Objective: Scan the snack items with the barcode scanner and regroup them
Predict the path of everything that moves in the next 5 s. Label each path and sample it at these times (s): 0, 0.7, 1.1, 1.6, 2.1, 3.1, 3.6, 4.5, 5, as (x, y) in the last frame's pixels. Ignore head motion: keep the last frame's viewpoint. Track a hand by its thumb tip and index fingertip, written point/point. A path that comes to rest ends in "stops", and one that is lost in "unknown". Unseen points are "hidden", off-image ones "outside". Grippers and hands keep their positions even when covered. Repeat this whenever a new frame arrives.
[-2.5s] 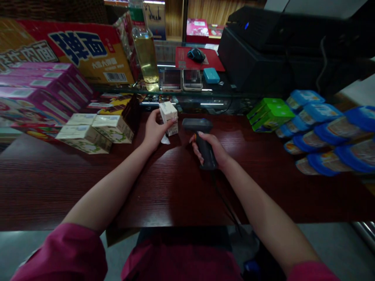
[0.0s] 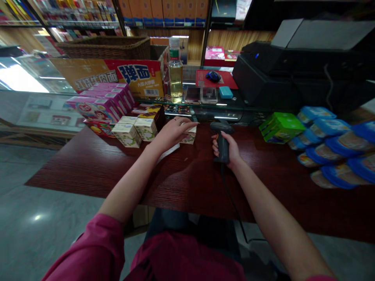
black barcode scanner: (223, 140) (221, 141) (221, 141) (236, 144) (300, 157) (252, 150) (224, 142) stops
small cream drink carton: (189, 133) (145, 137) (145, 138) (143, 137) stops
green snack box: (285, 130) (285, 130) (285, 130) (285, 130) (285, 130) (199, 130) (190, 126) (183, 124) (174, 116)
left hand: (186, 134)/(198, 124) (141, 143)/(149, 131) (141, 138)/(149, 126) (159, 143)/(164, 123) (261, 140)/(265, 118) (199, 129)/(196, 122) (187, 123)/(188, 118) (177, 124)/(180, 116) (185, 124)/(191, 116)
right hand: (220, 131)/(215, 137) (219, 133)/(214, 139) (219, 133)/(213, 139) (238, 134)/(230, 140) (307, 149)/(291, 152) (252, 139)/(241, 148) (224, 133)/(216, 143) stops

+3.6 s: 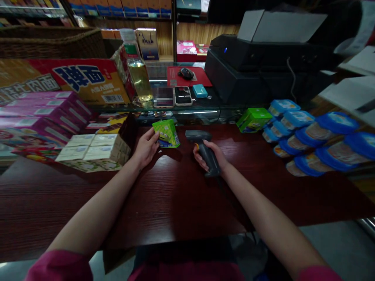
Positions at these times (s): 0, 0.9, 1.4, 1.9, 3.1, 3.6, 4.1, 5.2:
black barcode scanner: (204, 149) (206, 151) (205, 151) (204, 151) (217, 144) (283, 140) (287, 139) (213, 154)
green snack box: (166, 134) (159, 132) (146, 124) (138, 117) (140, 119) stops
green snack box: (257, 120) (257, 120) (257, 120) (257, 120) (257, 120) (259, 117) (249, 123) (174, 132)
left hand: (161, 133)/(163, 126) (150, 135)/(152, 125) (160, 133)/(165, 123) (147, 125)/(153, 113) (170, 127)/(165, 110) (250, 129)/(247, 117) (245, 129)/(241, 123) (171, 134)/(171, 131)
right hand: (203, 140)/(196, 151) (204, 142)/(195, 151) (203, 143)/(194, 151) (202, 143)/(193, 151) (218, 134)/(208, 141) (292, 128)/(275, 133) (298, 128)/(279, 132) (211, 145)/(204, 155)

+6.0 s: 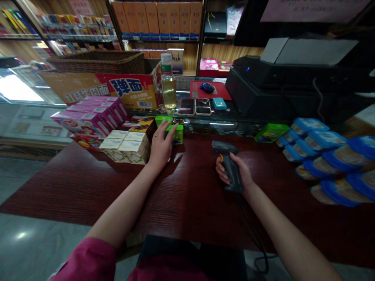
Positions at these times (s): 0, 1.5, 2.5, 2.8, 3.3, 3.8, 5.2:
black barcode scanner: (229, 162) (264, 153) (273, 160) (245, 160) (229, 165) stops
green snack box: (176, 133) (163, 127) stops
green snack box: (271, 133) (271, 133) (250, 136) (209, 141) (191, 136) (192, 138) (168, 136)
left hand: (171, 138)/(177, 126) (224, 155)/(231, 141) (243, 140)/(240, 134) (203, 144)/(204, 142) (185, 140)/(186, 139) (186, 142)/(187, 140) (180, 145)/(188, 133)
right hand: (229, 154)/(220, 162) (271, 143)/(258, 147) (283, 150)/(272, 151) (247, 148)/(237, 154) (228, 154)/(220, 165) stops

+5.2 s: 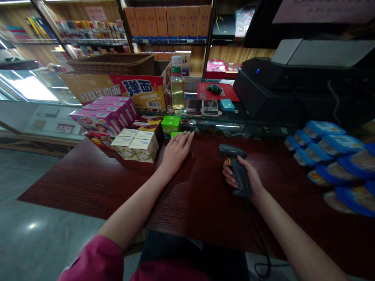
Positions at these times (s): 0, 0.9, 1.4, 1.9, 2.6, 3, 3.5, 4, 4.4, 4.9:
black barcode scanner: (237, 166) (238, 165) (303, 201) outside (348, 231) (237, 154) (227, 153) (228, 153) stops
green snack box: (176, 136) (168, 132) stops
round snack cup with blue lid: outside outside outside outside (290, 148) (202, 139) (196, 136) (195, 138) (173, 151) (164, 146)
left hand: (187, 145)/(195, 133) (173, 139)/(179, 128) (235, 174)/(251, 166) outside (298, 158)/(303, 136) (204, 142)/(201, 129) (198, 141)/(195, 129) (197, 144)/(196, 132) (176, 158)/(180, 149) (167, 152)/(171, 142)
right hand: (235, 157)/(228, 165) (237, 155)/(229, 162) (304, 190)/(286, 191) outside (353, 217)/(319, 206) (237, 141)/(226, 147) (223, 144)/(217, 152) (225, 144)/(219, 151) stops

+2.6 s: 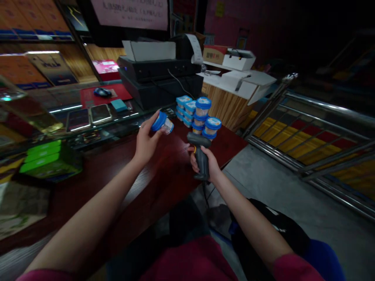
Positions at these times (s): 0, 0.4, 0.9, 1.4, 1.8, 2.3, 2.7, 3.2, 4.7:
black barcode scanner: (200, 154) (138, 146) (131, 150) (132, 149) (132, 149) (133, 151) (157, 145) (220, 150) (134, 155)
round snack cup with blue lid: (163, 123) (107, 150) (98, 151) (97, 154) (65, 185) (45, 190) (52, 188) stops
round snack cup with blue lid: (212, 126) (212, 126) (212, 126) (212, 126) (212, 126) (212, 126) (212, 126) (212, 125) (103, 151)
left hand: (164, 129)/(159, 113) (106, 152)/(97, 141) (101, 155)/(90, 144) (101, 158)/(92, 147) (72, 190)/(73, 177) (54, 193)/(56, 177) (119, 176)/(124, 159) (211, 133)/(218, 118) (99, 154)/(95, 145)
right hand: (198, 146)/(189, 150) (133, 136)/(125, 146) (123, 145)/(122, 154) (125, 143)/(123, 152) (124, 144)/(124, 152) (125, 143)/(124, 151) (152, 141)/(152, 143) (224, 143)/(217, 146) (126, 149)/(127, 160)

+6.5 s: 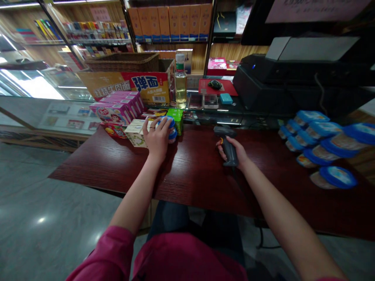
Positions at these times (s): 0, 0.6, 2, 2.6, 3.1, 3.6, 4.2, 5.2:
black barcode scanner: (227, 144) (229, 145) (289, 173) (218, 144) (224, 143) (225, 144) (226, 143) (369, 202)
round snack cup with blue lid: (333, 178) (333, 178) (237, 136) (199, 126) (200, 126) (168, 103) (167, 111) hidden
left hand: (173, 128)/(174, 120) (175, 130)/(175, 120) (236, 140)/(238, 131) (197, 129)/(200, 121) (198, 129)/(201, 121) (169, 112)/(174, 101) (166, 118)/(169, 103) (368, 152)/(367, 121)
right hand: (225, 136)/(219, 144) (226, 135)/(220, 142) (292, 166)/(275, 169) (215, 135)/(211, 143) (222, 133)/(216, 141) (225, 134)/(217, 141) (227, 135)/(219, 140) outside/(358, 192)

